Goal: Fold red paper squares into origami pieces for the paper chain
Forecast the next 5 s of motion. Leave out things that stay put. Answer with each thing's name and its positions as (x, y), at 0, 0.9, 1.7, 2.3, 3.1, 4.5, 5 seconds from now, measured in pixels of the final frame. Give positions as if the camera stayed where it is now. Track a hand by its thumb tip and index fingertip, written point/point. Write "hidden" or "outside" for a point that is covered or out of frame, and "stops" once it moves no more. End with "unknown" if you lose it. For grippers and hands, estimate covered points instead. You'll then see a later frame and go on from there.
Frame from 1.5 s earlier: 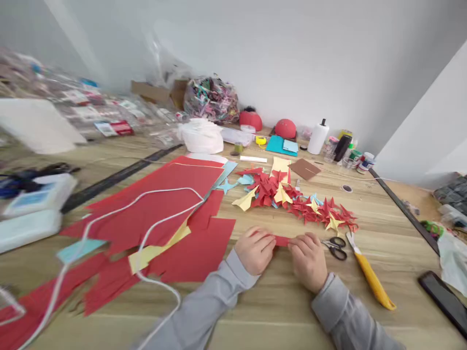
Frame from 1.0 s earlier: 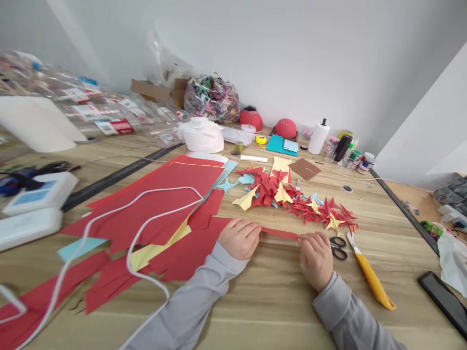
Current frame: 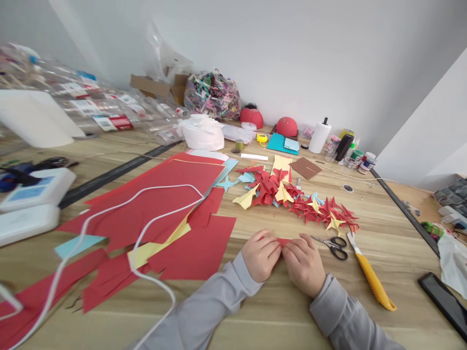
red paper square: (284, 242) (285, 242) (291, 227) (285, 243) (282, 237) (286, 240) (288, 240)
left hand: (280, 251)/(284, 252) (282, 252)/(286, 251) (257, 228)/(263, 227) (282, 249)/(285, 249) (283, 240)/(283, 236) (287, 233)/(286, 221) (290, 236)/(287, 223)
right hand: (287, 253)/(280, 254) (289, 253)/(280, 252) (307, 241)/(301, 243) (291, 250)/(284, 252) (298, 242)/(296, 248) (290, 252)/(288, 241) (289, 256)/(289, 241)

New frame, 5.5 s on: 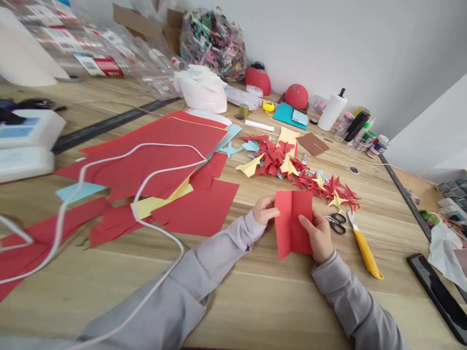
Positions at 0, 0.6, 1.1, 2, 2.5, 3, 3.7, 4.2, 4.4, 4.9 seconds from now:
red paper square: (293, 223) (291, 232) (289, 237) (287, 239) stops
left hand: (282, 214)/(289, 206) (280, 206)/(284, 192) (282, 212)/(285, 208) (282, 210)/(284, 207) stops
right hand: (300, 216)/(299, 209) (298, 216)/(301, 206) (298, 220)/(299, 206) (301, 223)/(288, 220) (297, 223)/(287, 222) stops

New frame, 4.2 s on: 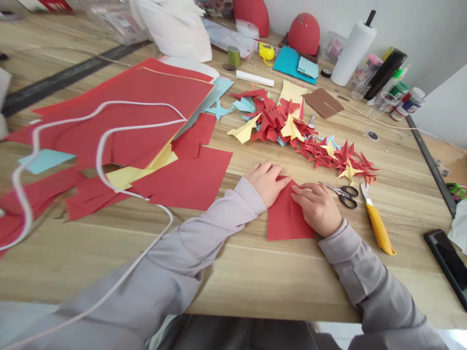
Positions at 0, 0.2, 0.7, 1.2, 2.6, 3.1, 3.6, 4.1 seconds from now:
left hand: (283, 183)/(292, 178) (284, 185)/(291, 178) (289, 190)/(289, 175) (292, 190)/(293, 185) (298, 197)/(294, 178) (297, 197)/(294, 179) (291, 190)/(292, 178) (291, 192)/(294, 177)
right hand: (300, 198)/(290, 197) (300, 198)/(289, 197) (298, 198)/(289, 197) (299, 197)/(290, 197) (303, 201)/(302, 200) (301, 195)/(301, 189) (299, 193)/(297, 188) (303, 197)/(300, 192)

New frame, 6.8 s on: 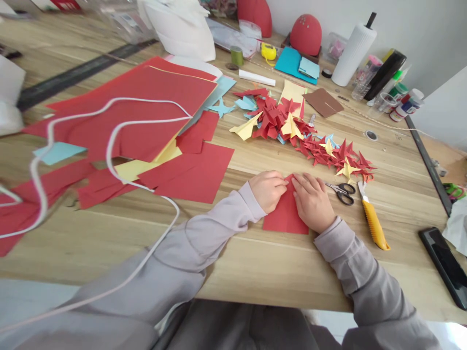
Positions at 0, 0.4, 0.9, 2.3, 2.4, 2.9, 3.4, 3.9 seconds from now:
left hand: (283, 190)/(288, 190) (283, 190)/(288, 191) (283, 190)/(288, 190) (285, 193)/(287, 191) (285, 193)/(287, 191) (284, 192)/(287, 189) (282, 192)/(288, 190) (269, 204)/(274, 200)
right hand: (296, 193)/(290, 179) (296, 193)/(290, 176) (296, 191)/(292, 173) (296, 190)/(294, 171) (296, 189)/(294, 171) (295, 189)/(290, 175) stops

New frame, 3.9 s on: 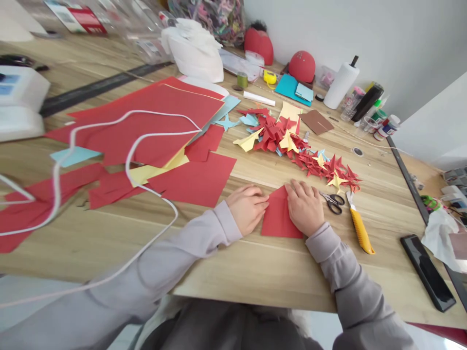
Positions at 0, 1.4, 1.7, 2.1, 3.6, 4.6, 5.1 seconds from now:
left hand: (266, 210)/(270, 207) (271, 201)/(271, 204) (280, 198)/(282, 195) (283, 197)/(285, 193) (286, 199)/(288, 197) (284, 198)/(289, 186) (278, 199)/(288, 189)
right hand: (290, 197)/(285, 184) (290, 191)/(287, 184) (290, 190)/(287, 182) (286, 193)/(285, 185) (290, 190)/(287, 182) (291, 201)/(292, 190) (298, 202)/(297, 201)

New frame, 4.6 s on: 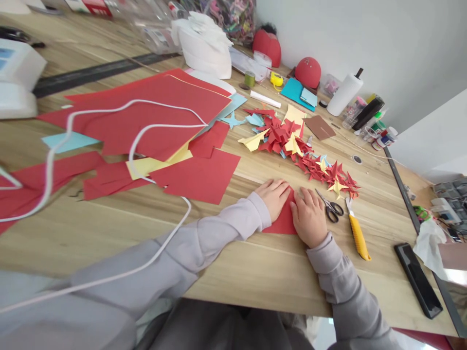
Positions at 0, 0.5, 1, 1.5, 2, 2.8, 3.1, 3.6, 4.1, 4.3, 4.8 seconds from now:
right hand: (293, 204)/(293, 193) (300, 206)/(298, 204) (299, 202)/(301, 200) (296, 201)/(303, 200) (298, 199)/(302, 198) (298, 201)/(297, 195) (298, 198)/(297, 197) (297, 198)/(294, 194) (297, 194)/(297, 190) (298, 193)/(298, 189) (300, 198)/(292, 192)

